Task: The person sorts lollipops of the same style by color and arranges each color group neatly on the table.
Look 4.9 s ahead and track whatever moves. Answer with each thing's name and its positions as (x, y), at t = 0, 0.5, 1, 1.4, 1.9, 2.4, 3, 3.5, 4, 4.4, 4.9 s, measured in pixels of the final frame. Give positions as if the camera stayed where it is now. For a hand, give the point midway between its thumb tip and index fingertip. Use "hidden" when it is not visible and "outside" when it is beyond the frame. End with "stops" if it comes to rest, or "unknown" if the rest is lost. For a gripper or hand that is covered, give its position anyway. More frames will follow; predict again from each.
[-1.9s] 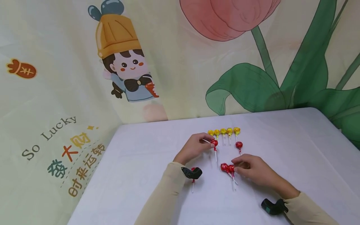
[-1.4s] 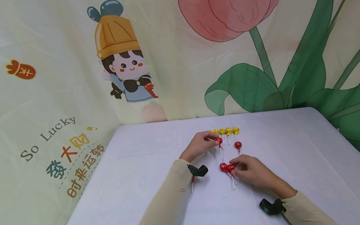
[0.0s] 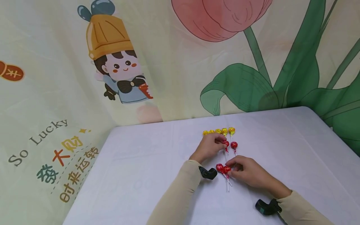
left hand: (216, 143) (217, 143) (217, 143) (218, 143) (218, 143) (218, 142) (218, 141) (215, 140) (207, 140) (198, 143) (191, 151)

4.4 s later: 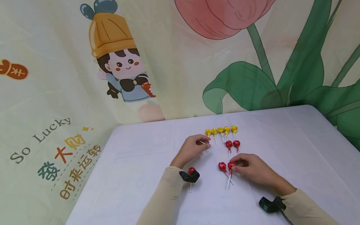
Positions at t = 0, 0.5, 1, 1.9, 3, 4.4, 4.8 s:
red lollipop: (231, 167) (232, 164) (234, 156) (229, 145) (223, 143) (222, 146) (221, 146)
left hand: (201, 142) (193, 149) (189, 156) (184, 163) stops
right hand: (220, 164) (220, 161) (223, 152) (219, 141) (213, 140) (211, 144) (210, 143)

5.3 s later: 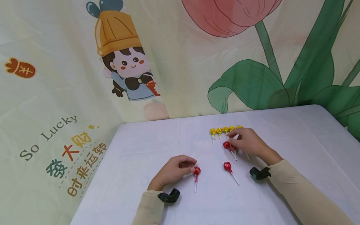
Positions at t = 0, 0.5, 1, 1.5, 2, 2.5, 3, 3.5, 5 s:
red lollipop: (197, 173) (197, 173) (196, 172) (196, 173) (197, 173) (196, 166) (199, 156) (202, 149) (218, 146)
left hand: (186, 165) (185, 169) (187, 167) (187, 168) (187, 170) (187, 163) (190, 153) (193, 146) (208, 142)
right hand: (218, 139) (224, 138) (227, 142) (226, 150) (222, 157) (221, 159) (219, 162) (217, 164) (216, 166)

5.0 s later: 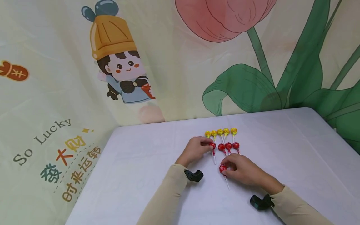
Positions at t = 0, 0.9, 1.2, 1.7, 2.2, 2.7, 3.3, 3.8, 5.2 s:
red lollipop: (223, 170) (224, 170) (224, 170) (225, 170) (225, 169) (225, 168) (225, 162) (219, 151) (209, 144)
left hand: (203, 144) (206, 145) (206, 145) (206, 145) (205, 145) (204, 146) (202, 145) (194, 147) (184, 151)
right hand: (211, 168) (211, 168) (211, 168) (212, 167) (213, 166) (213, 165) (214, 159) (209, 148) (198, 142)

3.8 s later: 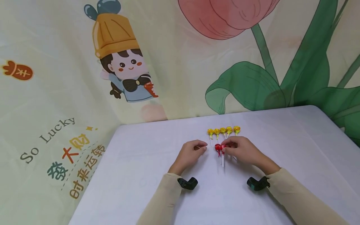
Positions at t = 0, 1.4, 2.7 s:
red lollipop: (222, 149) (212, 143) (211, 147)
left hand: (197, 145) (187, 149) (186, 149)
right hand: (212, 147) (201, 141) (200, 146)

